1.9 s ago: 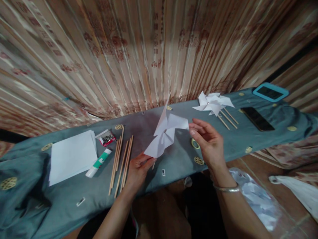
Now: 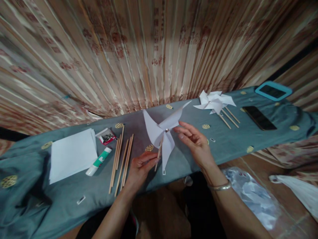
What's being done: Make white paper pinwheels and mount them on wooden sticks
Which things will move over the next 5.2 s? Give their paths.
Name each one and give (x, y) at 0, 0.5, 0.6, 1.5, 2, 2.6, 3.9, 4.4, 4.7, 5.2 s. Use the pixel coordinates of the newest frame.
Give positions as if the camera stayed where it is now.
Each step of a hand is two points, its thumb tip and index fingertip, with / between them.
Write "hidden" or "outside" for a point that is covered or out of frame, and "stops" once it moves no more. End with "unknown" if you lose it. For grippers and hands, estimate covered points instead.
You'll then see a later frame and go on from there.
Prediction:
white paper pinwheel on a wooden stick: (165, 131) (167, 131) (166, 131) (150, 121) (154, 115) (204, 100) (202, 105) stops
left hand: (159, 159)/(161, 157) (159, 158)/(161, 156) (158, 158)/(160, 155) (156, 153)/(155, 149) (155, 154)/(153, 145) (149, 158)/(148, 148) (138, 160)/(143, 158) (117, 167)/(107, 150) (115, 169)/(106, 151) (117, 171)/(110, 151)
right hand: (179, 135)/(179, 123) (178, 136)/(178, 126) (176, 139)/(176, 129) (156, 162)/(155, 160) (159, 157)/(157, 158) (211, 127)/(213, 131) (141, 147)/(142, 149) (76, 174)/(67, 163) (83, 174)/(77, 162) (75, 163)/(78, 169)

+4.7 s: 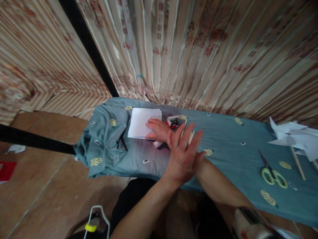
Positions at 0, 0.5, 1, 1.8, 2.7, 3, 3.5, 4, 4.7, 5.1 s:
square white paper sheet: (145, 123) (145, 123) (186, 119) (219, 158) (219, 165) (219, 163) (214, 162) stops
left hand: (205, 153)/(201, 133) (211, 156)/(207, 136) (217, 163)/(217, 142) (209, 168)/(219, 163) (211, 173)/(215, 156) (211, 175)/(222, 168) (215, 191)/(221, 173) (214, 191)/(220, 172) (211, 191)/(218, 172) (211, 193)/(220, 175)
right hand: (146, 139)/(144, 128) (147, 128)/(147, 133) (208, 123)/(204, 128) (223, 181)/(217, 177) (230, 169)/(224, 161) (229, 166)/(223, 158) (227, 163)/(222, 156) (226, 163)/(222, 155) (223, 170)/(228, 157) (251, 176)/(250, 163)

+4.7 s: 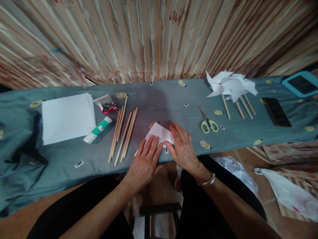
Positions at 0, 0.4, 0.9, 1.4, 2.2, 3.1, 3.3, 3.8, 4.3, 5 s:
square white paper sheet: (158, 136) (160, 136) (155, 139) (154, 137) (154, 140) (163, 128) (160, 130) (159, 137) (164, 138) (157, 132)
left hand: (161, 164)/(163, 145) (162, 165)/(165, 146) (156, 166)/(161, 148) (156, 164)/(160, 147) (140, 157)/(140, 139) (155, 139)/(160, 124) (159, 143)/(166, 139) (146, 142)/(152, 139) (149, 151)/(156, 146) (150, 142)/(145, 126)
right hand: (166, 141)/(169, 126) (189, 136)/(188, 125) (173, 145)/(170, 134) (167, 141)/(171, 127) (171, 143)/(169, 134) (175, 142)/(171, 141) (166, 147)/(165, 147) (173, 149)/(168, 138) (181, 148)/(174, 147) (167, 128)/(164, 125)

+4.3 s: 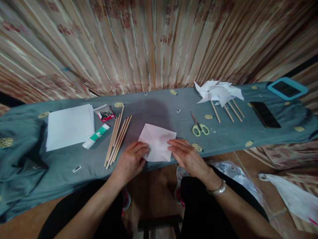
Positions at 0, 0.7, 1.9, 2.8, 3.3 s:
square white paper sheet: (157, 142) (151, 136) stops
left hand: (144, 155)/(150, 150) (144, 146)/(140, 131) (143, 148)/(143, 140) (161, 156)/(159, 140) (161, 156)/(157, 140)
right hand: (173, 151)/(167, 150) (160, 133)/(158, 130) (164, 140)/(162, 140) (162, 135)/(164, 136) (162, 135)/(164, 137)

